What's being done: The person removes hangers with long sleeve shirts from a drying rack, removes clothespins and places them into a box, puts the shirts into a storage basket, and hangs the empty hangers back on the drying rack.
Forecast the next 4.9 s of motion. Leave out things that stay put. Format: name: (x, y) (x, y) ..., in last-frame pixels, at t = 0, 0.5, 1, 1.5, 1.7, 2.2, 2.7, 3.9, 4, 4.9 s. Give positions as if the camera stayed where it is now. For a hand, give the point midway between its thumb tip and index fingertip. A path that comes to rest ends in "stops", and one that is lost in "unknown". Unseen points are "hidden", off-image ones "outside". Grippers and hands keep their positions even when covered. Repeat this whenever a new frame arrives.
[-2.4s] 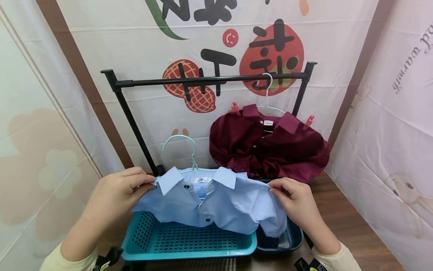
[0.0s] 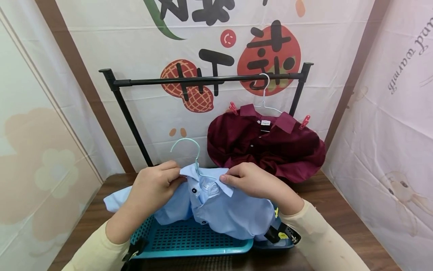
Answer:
light blue long sleeve shirt: (204, 205) (205, 207) (203, 205) (202, 202) (202, 200) (201, 199) (200, 199) (199, 197) (200, 198) (201, 201)
mint green wire hanger: (199, 181) (200, 181) (191, 177) (187, 175) (184, 173) (180, 172) (178, 172) (175, 168) (175, 168) (182, 172)
left hand: (174, 181) (173, 183) (167, 180) (164, 177) (161, 177) (157, 178) (158, 174) (152, 169) (152, 169) (157, 168)
right hand: (214, 183) (212, 186) (220, 181) (232, 180) (235, 180) (242, 182) (247, 188) (244, 196) (243, 197) (229, 211)

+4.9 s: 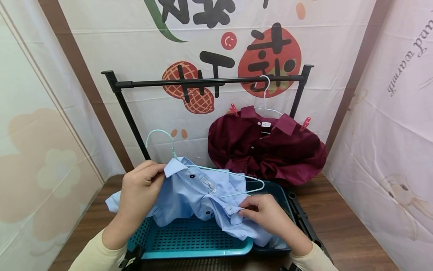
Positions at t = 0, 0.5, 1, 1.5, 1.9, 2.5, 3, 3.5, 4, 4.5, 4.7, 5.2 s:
light blue long sleeve shirt: (202, 202) (202, 204) (203, 205) (203, 208) (204, 209) (203, 209) (203, 210) stops
mint green wire hanger: (183, 173) (184, 175) (187, 177) (193, 182) (198, 186) (201, 189) (205, 188) (213, 185) (220, 182) (229, 180) (233, 180) (246, 171)
left hand: (159, 169) (161, 170) (165, 172) (171, 176) (174, 177) (177, 181) (172, 184) (163, 187) (157, 191) (149, 196) (147, 197) (145, 202)
right hand: (229, 212) (231, 212) (252, 204) (251, 190) (243, 195) (246, 196) (251, 191) (259, 186) (266, 182) (273, 179) (277, 179) (288, 175)

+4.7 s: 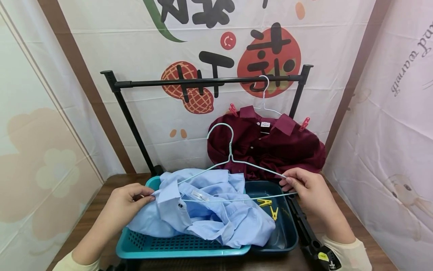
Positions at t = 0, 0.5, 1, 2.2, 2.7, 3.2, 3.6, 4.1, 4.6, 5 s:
mint green wire hanger: (231, 180) (245, 172) (248, 170) (247, 170) (247, 170) (245, 170) (244, 170) (243, 171) (242, 163) (227, 149)
left hand: (145, 197) (143, 201) (146, 212) (142, 174) (129, 146) (120, 130) (122, 120) (124, 123) (126, 124) (127, 126)
right hand: (275, 179) (287, 176) (289, 175) (288, 175) (287, 175) (287, 175) (286, 175) (285, 175) (284, 171) (271, 153)

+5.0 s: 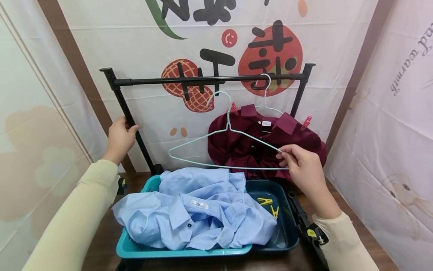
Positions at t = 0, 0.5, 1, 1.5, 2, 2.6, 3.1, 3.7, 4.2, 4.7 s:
mint green wire hanger: (228, 148) (212, 122) (194, 113) (183, 114) (177, 121) (173, 125) (172, 125) (170, 128) stops
right hand: (272, 153) (254, 122) (232, 112) (218, 113) (212, 119) (208, 124) (206, 126) (201, 132) (207, 129) (224, 135)

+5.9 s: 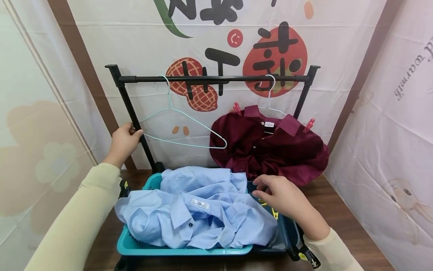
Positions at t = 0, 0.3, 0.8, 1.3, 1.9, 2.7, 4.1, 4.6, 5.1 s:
left hand: (132, 129) (131, 129) (131, 139) (134, 151) (135, 184) (130, 205) (185, 191) (180, 217) (177, 218)
right hand: (244, 191) (247, 199) (249, 204) (247, 203) (246, 209) (245, 220) (187, 195) (192, 223) (199, 223)

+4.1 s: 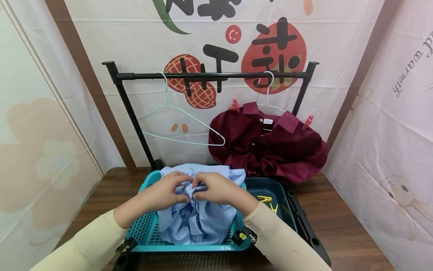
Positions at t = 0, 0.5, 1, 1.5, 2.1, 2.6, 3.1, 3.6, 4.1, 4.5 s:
light blue long sleeve shirt: (199, 210) (196, 206) (197, 207) (197, 206) (198, 206) (198, 206) (198, 206) (198, 206) (197, 199) (195, 200)
left hand: (184, 189) (179, 215) (176, 215) (181, 213) (175, 172) (171, 171) (169, 172) (169, 167) (162, 160) (158, 168)
right hand: (186, 193) (191, 220) (198, 220) (194, 217) (210, 173) (219, 167) (220, 168) (218, 169) (217, 159) (216, 168)

